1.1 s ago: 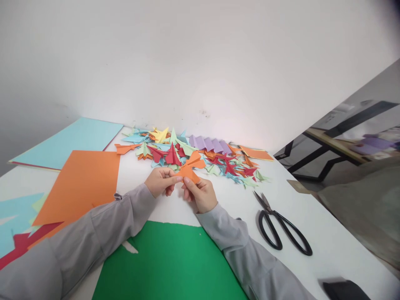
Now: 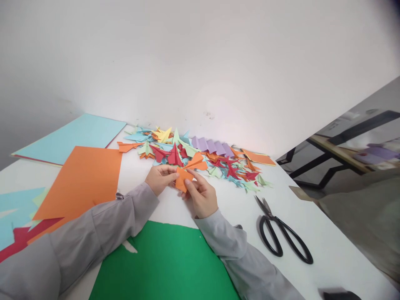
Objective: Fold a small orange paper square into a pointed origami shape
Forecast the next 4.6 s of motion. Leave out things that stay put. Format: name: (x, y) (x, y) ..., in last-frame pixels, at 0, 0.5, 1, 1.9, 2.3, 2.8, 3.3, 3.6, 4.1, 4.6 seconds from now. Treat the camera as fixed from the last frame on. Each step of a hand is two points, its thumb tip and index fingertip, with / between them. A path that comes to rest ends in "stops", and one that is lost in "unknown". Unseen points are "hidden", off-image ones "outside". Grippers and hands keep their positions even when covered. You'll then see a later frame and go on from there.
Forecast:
small orange origami paper: (182, 181) (183, 182) (181, 183) (180, 188) stops
left hand: (182, 175)/(178, 173) (184, 177)/(181, 173) (182, 171)/(179, 173) (184, 176)/(181, 174) (184, 176)/(181, 175) (185, 177)/(181, 181) (186, 180)/(181, 182) (186, 179)/(179, 183) (184, 173)/(181, 182) (180, 166)/(180, 181)
right hand: (185, 180)/(185, 170) (184, 181)/(182, 172) (184, 184)/(180, 174) (181, 182)/(181, 188) (182, 181)/(180, 188) (182, 182)/(178, 190) stops

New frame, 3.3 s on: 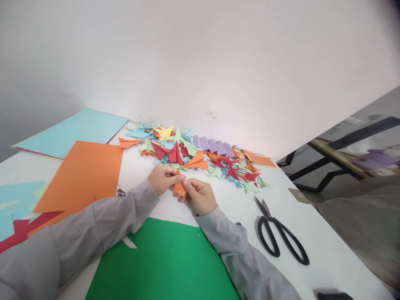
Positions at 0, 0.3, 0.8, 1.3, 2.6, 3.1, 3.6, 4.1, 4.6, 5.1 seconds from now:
left hand: (188, 178)/(182, 180) (188, 178)/(180, 181) (185, 171)/(182, 180) (182, 165)/(181, 179) (183, 168)/(182, 181) (187, 179)/(182, 183) (189, 185)/(179, 186) (187, 180)/(178, 184) (189, 182)/(177, 186) (187, 175)/(182, 182)
right hand: (182, 180)/(179, 188) (181, 180)/(178, 189) (181, 180)/(178, 189) (180, 181)/(177, 189) (178, 185)/(179, 190) (177, 186)/(177, 192) (177, 187)/(179, 191) (180, 184)/(178, 192) (178, 186)/(175, 195) (180, 184)/(177, 193)

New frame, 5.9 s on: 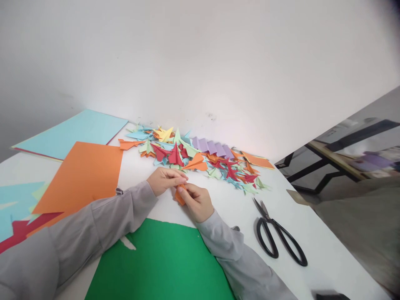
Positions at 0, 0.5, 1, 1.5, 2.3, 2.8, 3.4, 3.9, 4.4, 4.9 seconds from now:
small orange origami paper: (180, 193) (180, 195) (179, 195) (178, 188) (179, 181) (185, 179) (183, 187) (186, 180) (180, 176) (182, 181)
left hand: (187, 180)/(187, 182) (187, 189)/(184, 184) (188, 183)/(183, 185) (184, 174)/(180, 176) (183, 170)/(180, 174) (188, 183)/(181, 184) (185, 182)/(183, 179) (187, 184)/(184, 177) (187, 180)/(185, 178) (185, 176)/(185, 174)
right hand: (179, 187)/(175, 198) (181, 187)/(175, 199) (180, 187)/(174, 197) (181, 184)/(177, 199) (176, 187)/(178, 191) (192, 177)/(189, 176) (186, 182)/(184, 180) (189, 177)/(193, 177) (188, 179)/(188, 176) (188, 178)/(189, 177)

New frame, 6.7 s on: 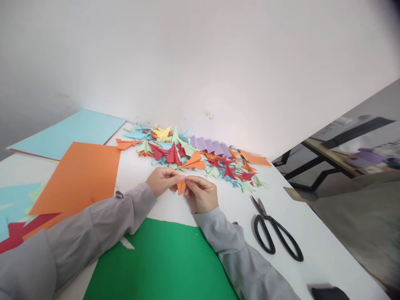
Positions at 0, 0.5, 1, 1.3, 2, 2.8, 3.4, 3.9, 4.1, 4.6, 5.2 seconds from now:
left hand: (185, 177)/(181, 179) (186, 185)/(183, 183) (186, 182)/(181, 186) (187, 183)/(182, 185) (187, 185)/(178, 187) (182, 172)/(180, 177) (183, 176)/(183, 175) (185, 178)/(177, 179) (183, 184)/(180, 178) (184, 186)/(187, 177) (181, 179)/(185, 165)
right hand: (186, 179)/(184, 178) (185, 178)/(185, 183) (186, 178)/(186, 185) (185, 177)/(187, 186) (185, 178)/(185, 188) (181, 181)/(182, 184) (186, 176)/(186, 181) (186, 176)/(185, 179) (186, 175)/(185, 178) (182, 179)/(184, 178) (186, 178)/(186, 172)

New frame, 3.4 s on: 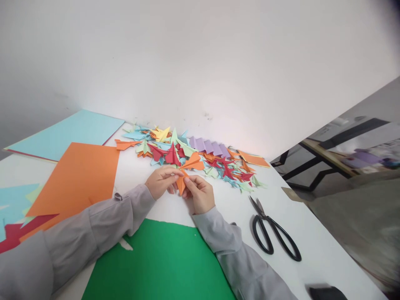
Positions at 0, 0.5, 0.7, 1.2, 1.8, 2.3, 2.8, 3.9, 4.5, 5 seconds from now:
left hand: (182, 176)/(182, 176) (184, 178)/(176, 180) (181, 185)/(179, 178) (182, 186)/(186, 177) (180, 180)/(184, 166) (181, 182)/(183, 177) (181, 185)/(184, 178) (177, 181)/(176, 182) (177, 178)/(181, 177) (178, 183)/(179, 179)
right hand: (185, 176)/(184, 182) (185, 177)/(184, 179) (185, 176)/(184, 179) (180, 180)/(183, 179) (185, 179)/(184, 173) (187, 177)/(187, 174) (190, 176)/(189, 173) (187, 178)/(185, 174) (188, 178)/(188, 176) (184, 181)/(182, 178)

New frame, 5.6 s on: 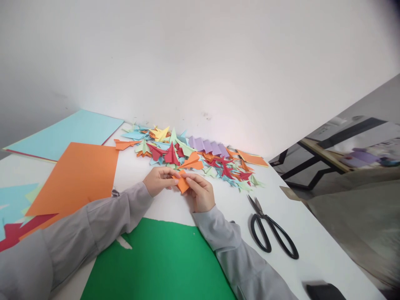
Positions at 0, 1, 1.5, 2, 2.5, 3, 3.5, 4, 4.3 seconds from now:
right hand: (186, 178)/(183, 176) (191, 175)/(183, 175) (178, 185)/(181, 168) (182, 180)/(181, 180) stops

